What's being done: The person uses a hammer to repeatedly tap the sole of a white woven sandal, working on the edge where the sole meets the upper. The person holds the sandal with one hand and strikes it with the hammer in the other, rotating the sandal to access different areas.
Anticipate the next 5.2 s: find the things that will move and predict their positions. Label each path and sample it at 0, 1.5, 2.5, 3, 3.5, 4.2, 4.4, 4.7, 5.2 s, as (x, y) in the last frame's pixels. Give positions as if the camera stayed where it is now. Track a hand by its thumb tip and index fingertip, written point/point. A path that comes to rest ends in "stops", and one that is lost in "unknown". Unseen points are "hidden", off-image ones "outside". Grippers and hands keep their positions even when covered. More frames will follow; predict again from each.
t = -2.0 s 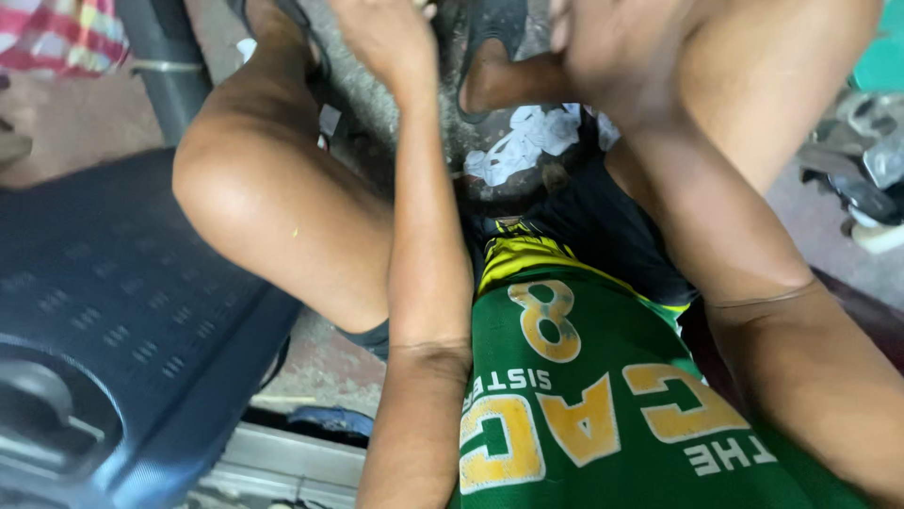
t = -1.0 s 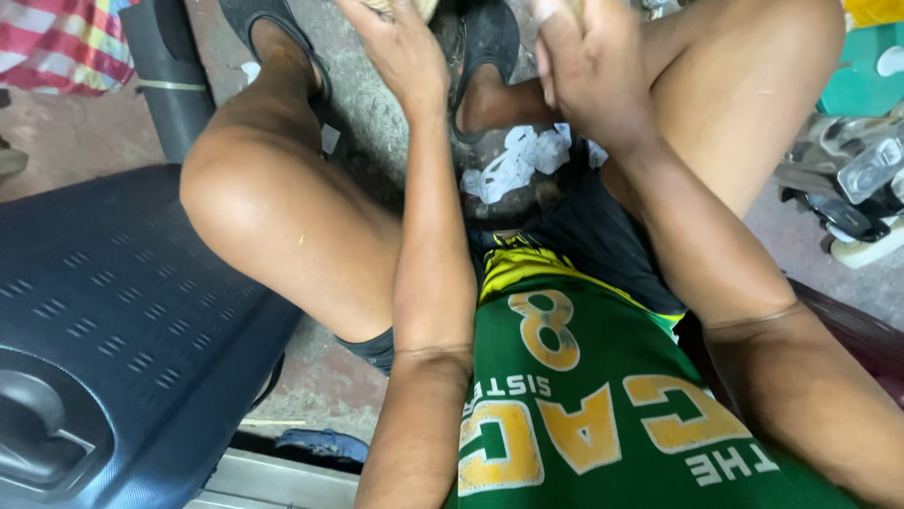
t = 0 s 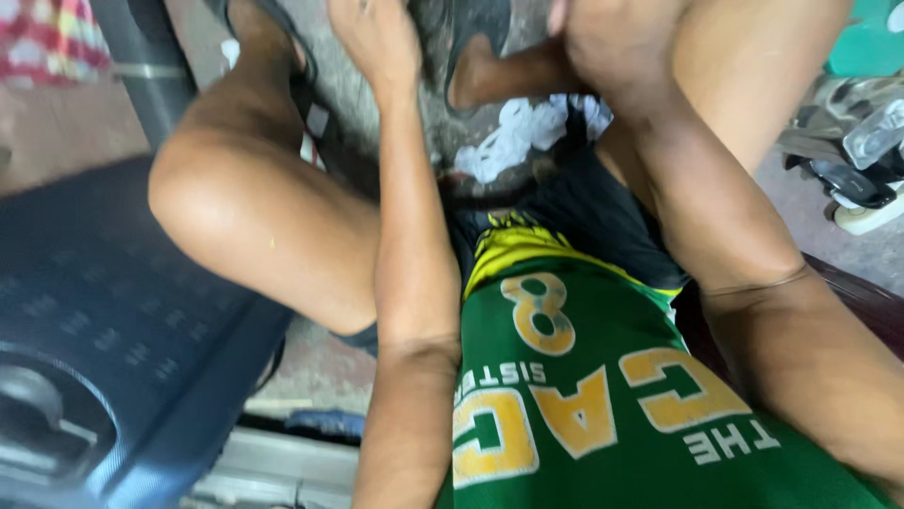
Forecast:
white woven wedge sandal: hidden outside (372, 1) outside (464, 19) (476, 78) (488, 77) (496, 70) (500, 57)
wooden-handled hammer: hidden outside outside outside (615, 39) (559, 54) (546, 51) (558, 50) (568, 49)
left hand: outside outside outside outside (416, 38)/outside outside outside outside (522, 11)/outside
right hand: outside/(559, 30) outside/(528, 8) (531, 3)/outside outside outside/(600, 16) (523, 81)/(510, 20) (519, 69)/(505, 25) (530, 80)/(518, 18) (535, 50)/(529, 9)

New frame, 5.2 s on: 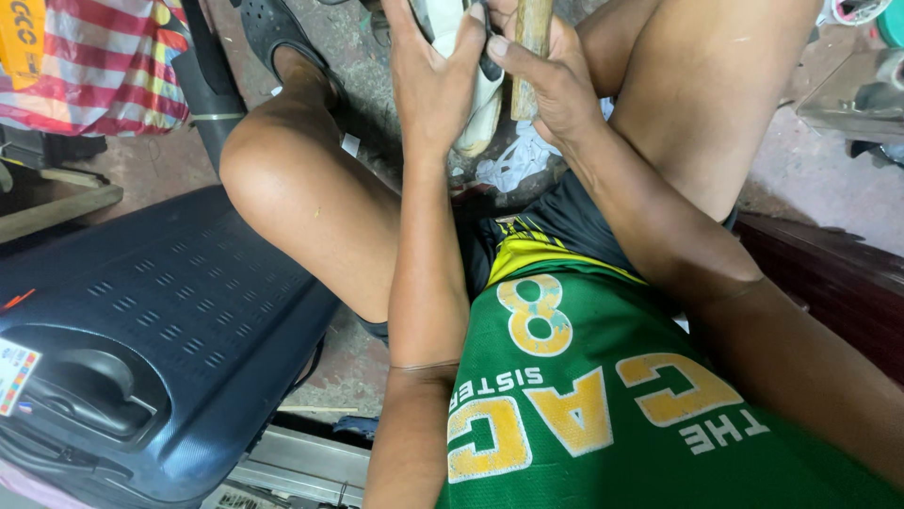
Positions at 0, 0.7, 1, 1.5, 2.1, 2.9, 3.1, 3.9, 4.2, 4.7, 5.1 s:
white woven wedge sandal: (469, 59) (457, 55) (447, 57) (432, 56) (427, 58) (426, 54) (423, 59) (421, 43) (429, 47) (309, 96) (403, 105)
wooden-handled hammer: (531, 42) (516, 31) (503, 33) (479, 52) hidden hidden hidden (462, 10) (470, 43) (483, 94) hidden
left hand: (479, 15)/outside (431, 65)/(395, 34) (406, 67)/(395, 47) (402, 47)/(391, 22) (394, 52)/(386, 29) (393, 50)/(380, 29) (396, 59)/(384, 38) (391, 45)/(383, 31) (401, 75)/(393, 56) (277, 110)/(345, 77) (288, 106)/(412, 58)
right hand: (498, 47)/(492, 13) (468, 30)/(476, 3) (468, 17)/outside (463, 7)/(467, 12) outside/(494, 18) (483, 12)/(496, 29) (472, 16)/(494, 47) (470, 23)/(475, 19) outside/(495, 45) (500, 133)/(521, 146) (525, 38)/(468, 39)

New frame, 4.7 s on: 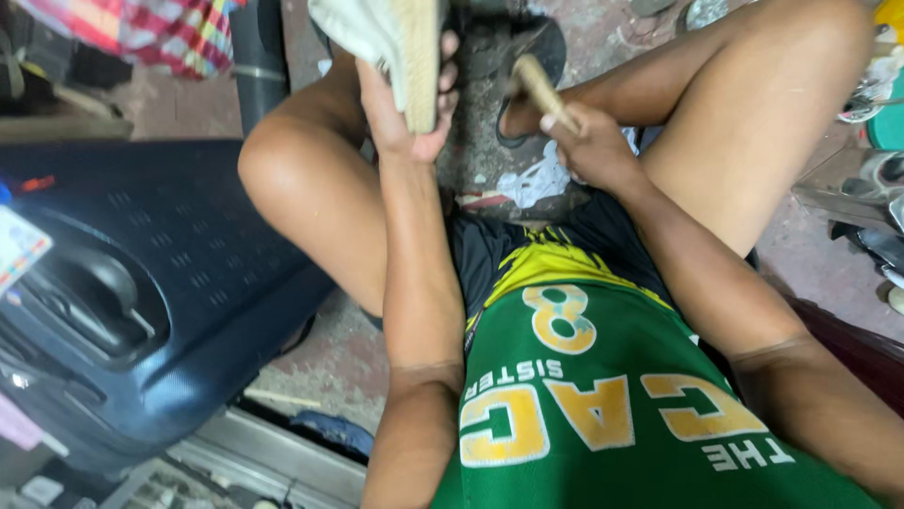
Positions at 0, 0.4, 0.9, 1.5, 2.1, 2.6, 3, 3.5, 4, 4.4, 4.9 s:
white woven wedge sandal: (393, 35) (482, 58) outside outside outside outside outside (567, 13) (557, 9) (555, 5) (585, 4)
left hand: (359, 41)/(430, 27) (384, 26)/(500, 19) outside outside outside outside outside outside outside outside (605, 7)/(581, 10)
right hand: (545, 123)/(559, 142) (604, 22)/(547, 20) outside outside outside outside outside outside outside outside outside

